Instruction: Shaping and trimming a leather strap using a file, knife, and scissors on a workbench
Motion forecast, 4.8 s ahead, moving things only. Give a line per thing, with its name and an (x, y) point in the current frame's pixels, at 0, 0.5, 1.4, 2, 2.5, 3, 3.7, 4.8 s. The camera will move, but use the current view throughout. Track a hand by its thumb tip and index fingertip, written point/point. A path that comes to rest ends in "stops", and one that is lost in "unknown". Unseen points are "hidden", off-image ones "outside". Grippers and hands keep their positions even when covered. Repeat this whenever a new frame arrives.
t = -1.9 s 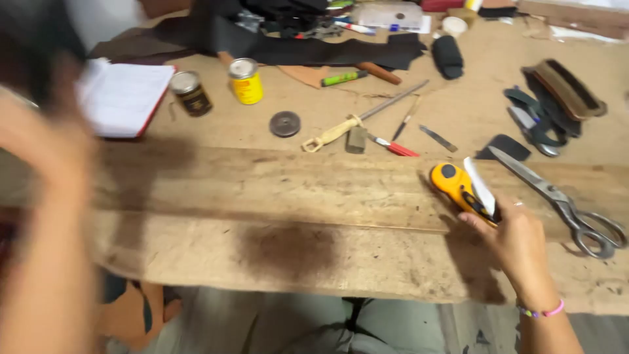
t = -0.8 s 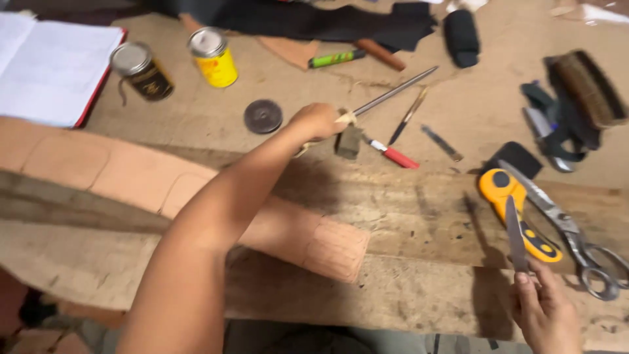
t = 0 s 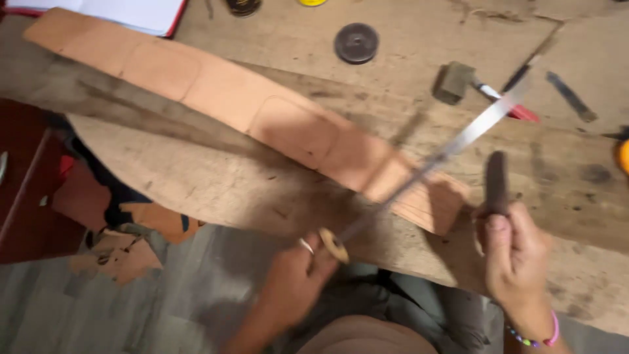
metal knife: (496, 202) (474, 223) (508, 216) (531, 212) hidden hidden (568, 201) (526, 160)
honing steel with cream handle: (393, 199) (393, 244) (403, 246) (410, 238) (446, 235) (427, 208) (441, 244) (424, 214)
left hand: (337, 256)/(334, 242) (328, 284)/(321, 264) (342, 273)/(334, 256) (343, 275)/(335, 256) (348, 272)/(344, 256) (329, 263)/(326, 241) (359, 287)/(362, 267) (346, 263)/(355, 264)
right hand: (499, 215)/(479, 219) (480, 258)/(460, 271) (517, 270)/(517, 277) (498, 270)/(483, 277) (496, 270)/(489, 296) (485, 288)/(462, 298) (539, 198)/(512, 208) (526, 189)/(499, 193)

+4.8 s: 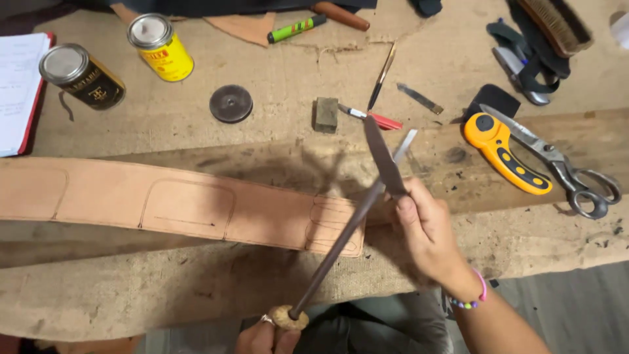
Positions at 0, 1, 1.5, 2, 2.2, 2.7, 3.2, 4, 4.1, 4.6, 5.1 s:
metal knife: (391, 177) (379, 260) (372, 302) (389, 222) (362, 263) (376, 275) (354, 236) (346, 269) (379, 208) (428, 178) (361, 252)
honing steel with cream handle: (336, 250) (331, 242) (323, 241) (342, 253) (344, 264) (309, 225) (325, 232) (318, 229) (338, 245) (342, 248) (329, 248)
left hand: (286, 325)/(298, 320) (277, 326)/(286, 322) (273, 315)/(282, 308) (283, 311)/(281, 327) (275, 317)/(284, 318) (269, 306)/(264, 294) (271, 316)/(277, 300) (264, 310)/(276, 299) (276, 316)/(285, 302) (283, 314)/(286, 300) (271, 317)/(275, 303)
right hand: (399, 203)/(385, 211) (386, 267)/(374, 261) (399, 303)/(402, 324) (404, 246)/(390, 267) (390, 272)/(390, 289) (398, 270)/(400, 289) (375, 260)/(376, 276) (366, 278)/(366, 287) (389, 237)/(384, 256) (419, 212)/(411, 218) (398, 272)/(391, 290)

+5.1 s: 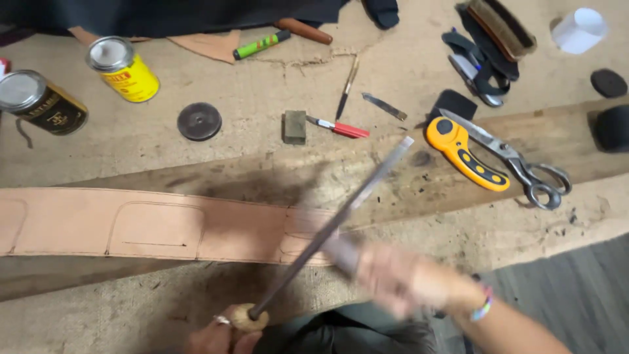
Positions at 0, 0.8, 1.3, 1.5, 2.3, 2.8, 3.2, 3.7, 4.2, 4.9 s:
metal knife: (339, 251) (392, 197) (366, 202) (332, 252) (322, 268) (372, 246) (338, 261) (386, 177) (404, 166) (337, 261)
honing steel with cream handle: (311, 251) (294, 239) (315, 238) (296, 225) (306, 213) (301, 212) (312, 233) (318, 230) (342, 248) (300, 235)
left hand: (255, 323)/(259, 309) (250, 323)/(253, 312) (264, 320)/(257, 302) (242, 326)/(244, 304) (265, 303)/(257, 288) (265, 294)/(255, 286) (264, 317)/(257, 298) (266, 312)/(254, 300) (274, 313)/(281, 300) (252, 313)/(257, 304)
right hand: (375, 267)/(370, 286) (397, 215)/(379, 187) (379, 224)/(362, 233) (354, 260)/(352, 275) (358, 264)/(350, 271) (396, 266)/(384, 261) (356, 268)/(353, 280) (395, 214)/(384, 222) (406, 210)/(396, 230) (360, 270)/(347, 274)

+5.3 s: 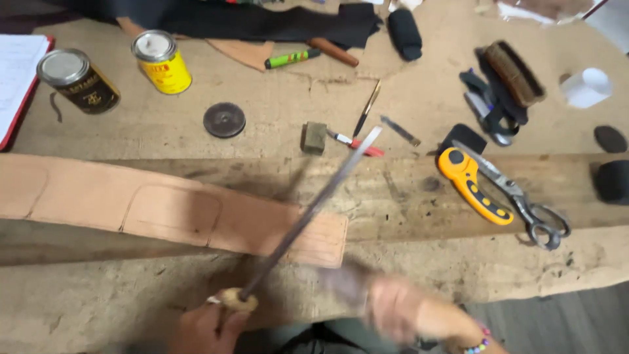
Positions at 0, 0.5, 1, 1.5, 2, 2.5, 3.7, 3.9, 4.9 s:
metal knife: (349, 288) (362, 220) (400, 204) (376, 213) (342, 267) (328, 317) (339, 274) (345, 243) (363, 236)
honing steel with cream handle: (291, 236) (319, 252) (325, 259) (312, 261) (299, 250) (284, 248) (307, 253) (316, 259) (319, 269)
left hand: (247, 312)/(239, 301) (254, 324)/(252, 305) (267, 321)/(261, 306) (255, 329)/(244, 304) (247, 330)/(242, 318) (235, 326)/(230, 306) (252, 324)/(252, 310) (248, 327)/(255, 312) (255, 335)/(251, 312)
right hand: (377, 303)/(372, 318) (376, 256)/(367, 274) (393, 234)/(387, 248) (382, 243)/(374, 257) (362, 283)/(360, 300) (360, 317)/(358, 325) (358, 285)/(352, 288) (367, 266)/(361, 288) (382, 266)/(376, 280)

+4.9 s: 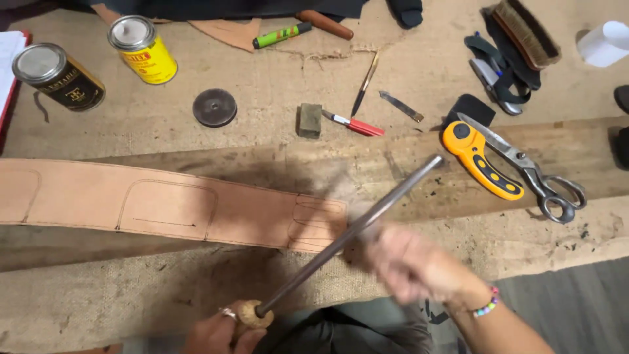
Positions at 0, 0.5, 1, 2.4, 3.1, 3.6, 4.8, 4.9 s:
metal knife: (364, 224) (340, 269) (364, 266) (336, 237) (359, 189) (342, 235) (332, 255) (329, 297)
honing steel with cream handle: (322, 258) (314, 251) (299, 239) (304, 261) (308, 255) (301, 244) (296, 241) (285, 227)
left hand: (261, 326)/(255, 303) (257, 330)/(255, 309) (250, 322)/(243, 307) (247, 331)/(245, 314) (247, 328)/(246, 309) (249, 319)/(247, 301) (248, 314)/(249, 298) (241, 312)/(240, 297)
right hand: (384, 255)/(378, 269) (365, 285)/(353, 293) (389, 290)/(371, 301) (361, 263)/(360, 286) (367, 232)/(352, 239) (362, 248)/(347, 243) (361, 261)/(364, 285) (365, 293)/(366, 314)

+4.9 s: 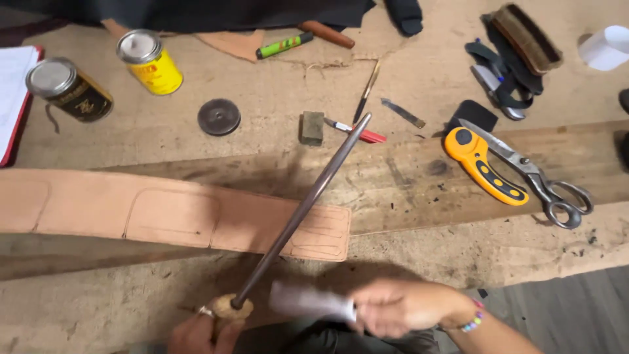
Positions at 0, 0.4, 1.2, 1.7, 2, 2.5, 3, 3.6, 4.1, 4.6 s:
metal knife: (329, 305) (329, 267) (336, 244) (366, 224) (335, 261) (386, 199) (335, 237) (326, 264) (376, 201) (341, 213)
honing steel with cream handle: (285, 234) (289, 239) (291, 247) (307, 251) (292, 245) (309, 265) (304, 271) (282, 250) (305, 253) (305, 261)
left hand: (243, 320)/(241, 305) (244, 325)/(244, 307) (252, 329)/(252, 324) (255, 321)/(251, 313) (243, 327)/(246, 316) (236, 317)/(236, 327) (257, 342)/(251, 338) (241, 333)/(241, 334) (252, 316)/(249, 313) (249, 330)/(256, 318)
right hand: (365, 300)/(367, 321) (349, 277)/(356, 288) (352, 259)/(343, 266) (381, 255)/(372, 274) (353, 286)/(354, 287) (385, 232)/(376, 251) (358, 274)/(353, 283) (345, 279)/(353, 290) (387, 239)/(374, 259) (364, 249)/(362, 268)

